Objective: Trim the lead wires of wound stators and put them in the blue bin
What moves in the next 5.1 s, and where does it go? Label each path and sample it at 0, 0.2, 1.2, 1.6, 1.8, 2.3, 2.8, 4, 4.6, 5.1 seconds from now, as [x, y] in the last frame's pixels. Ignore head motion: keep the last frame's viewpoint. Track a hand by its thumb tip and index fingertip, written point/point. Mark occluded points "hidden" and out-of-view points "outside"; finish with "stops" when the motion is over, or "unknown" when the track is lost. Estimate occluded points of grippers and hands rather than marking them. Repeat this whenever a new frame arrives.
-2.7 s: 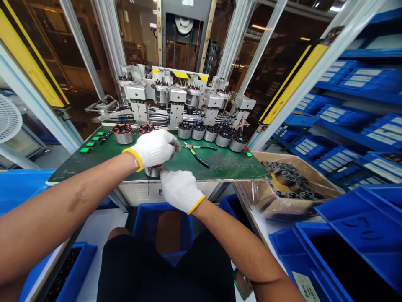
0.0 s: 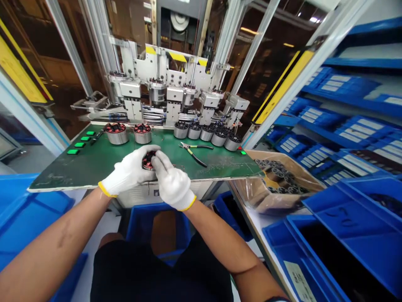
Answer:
copper-wound stator: [150, 163] [152, 164] [153, 164] [153, 165] [153, 165] [153, 166] [153, 163] [158, 167] stops
left hand: [156, 172]/[158, 149] [158, 173]/[159, 149] [159, 173]/[159, 151] [158, 173]/[161, 151] [156, 175]/[162, 154] [152, 177]/[163, 155] [161, 167]/[146, 153] [158, 181]/[163, 154] [157, 178]/[166, 158] [161, 170]/[148, 150]
right hand: [157, 175]/[151, 158] [163, 170]/[162, 156] [159, 160]/[164, 167] [167, 172]/[165, 172] [160, 175]/[157, 181] [155, 186]/[152, 194] [188, 156]/[181, 149] [177, 177]/[172, 165] [165, 180]/[162, 189] [210, 175]/[203, 173]

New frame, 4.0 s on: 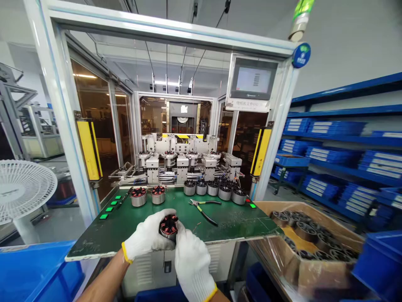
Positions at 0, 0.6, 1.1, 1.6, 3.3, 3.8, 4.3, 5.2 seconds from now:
copper-wound stator: [169, 229] [169, 231] [169, 229] [171, 230] outside outside outside outside
green-and-black cutting pliers: [203, 208] [203, 208] [203, 208] [203, 208] [203, 208] [203, 208] [203, 208] outside
left hand: [169, 246]/[173, 214] [167, 242]/[176, 219] [171, 232]/[161, 211] [179, 239]/[168, 218] unknown
right hand: [186, 240]/[181, 226] [175, 244]/[172, 255] [216, 237]/[209, 234] [183, 223]/[173, 214] outside/[174, 273] outside [199, 219]/[202, 202] outside/[184, 289]

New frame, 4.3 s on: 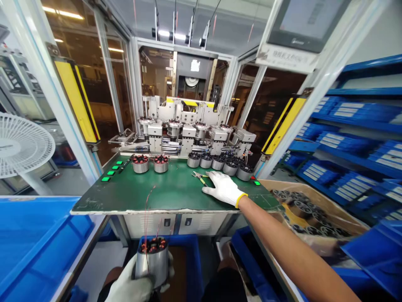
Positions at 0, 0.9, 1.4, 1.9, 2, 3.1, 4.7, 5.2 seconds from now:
copper-wound stator: [153, 262] [152, 281] [153, 283] [153, 288] [151, 288] [152, 301] hidden hidden
green-and-black cutting pliers: [202, 179] [191, 265] [191, 270] [192, 288] [194, 283] [186, 263] [192, 173] [193, 172]
left hand: [155, 262]/[165, 250] outside/[147, 264] outside/[156, 267] outside/[156, 268] outside/[153, 267] outside/[147, 263] unknown
right hand: [204, 188]/[208, 173] [222, 271]/[187, 246] [224, 277]/[186, 252] [219, 301]/[202, 299] [220, 298]/[201, 290] [209, 277]/[186, 257] [194, 175]/[197, 168] [195, 178]/[199, 170]

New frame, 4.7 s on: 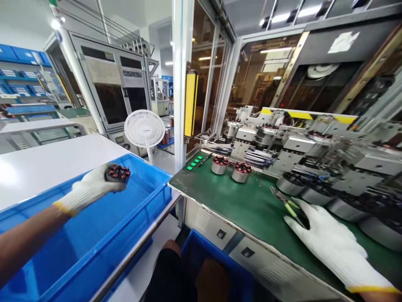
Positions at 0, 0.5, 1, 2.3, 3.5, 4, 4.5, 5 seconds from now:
copper-wound stator: [241, 172] [241, 172] [241, 172] [250, 213] hidden [263, 219] [259, 218] [259, 216]
green-and-black cutting pliers: [289, 206] [294, 208] [287, 209] [313, 233] [369, 263] stops
right hand: [290, 210]/[295, 201] [291, 214]/[298, 205] [290, 215]/[295, 203] [327, 247]/[329, 236] [307, 244]/[292, 236] [317, 255]/[315, 254] [288, 221]/[289, 224] [289, 221]/[290, 229]

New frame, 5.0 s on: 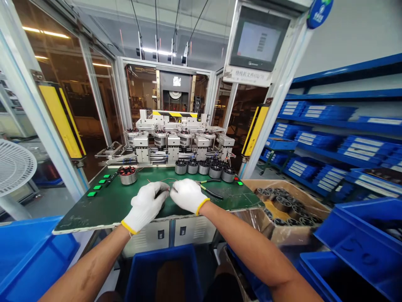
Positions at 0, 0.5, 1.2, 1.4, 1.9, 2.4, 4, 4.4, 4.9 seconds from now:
copper-wound stator: [160, 197] [154, 198] [154, 198] [154, 197] [153, 199] [153, 200] [152, 201] [156, 199] [158, 198]
left hand: [166, 191]/[168, 191] [160, 201]/[158, 188] [156, 188]/[164, 182] [154, 189]/[161, 186] [152, 191]/[156, 189] [151, 192]/[154, 190] [108, 168]/[104, 163] [159, 207]/[166, 190] [161, 204]/[167, 193]
right hand: [173, 189]/[177, 194] [192, 173]/[187, 179] [167, 193]/[164, 187] [179, 194]/[175, 186] [162, 185]/[162, 177] [186, 176]/[183, 173] [166, 199]/[166, 187] [151, 242]/[147, 235] [175, 176]/[169, 179]

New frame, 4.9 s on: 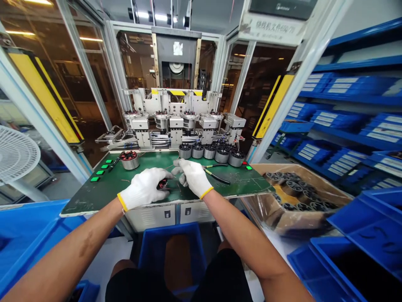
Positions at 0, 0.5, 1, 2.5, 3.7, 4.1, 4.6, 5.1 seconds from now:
right hand: [179, 161]/[173, 164] [167, 206]/[166, 216] [161, 193]/[160, 180] [177, 198]/[177, 198] [185, 190]/[184, 190] [182, 198]/[174, 200] [179, 192]/[181, 193] [146, 252]/[132, 227]

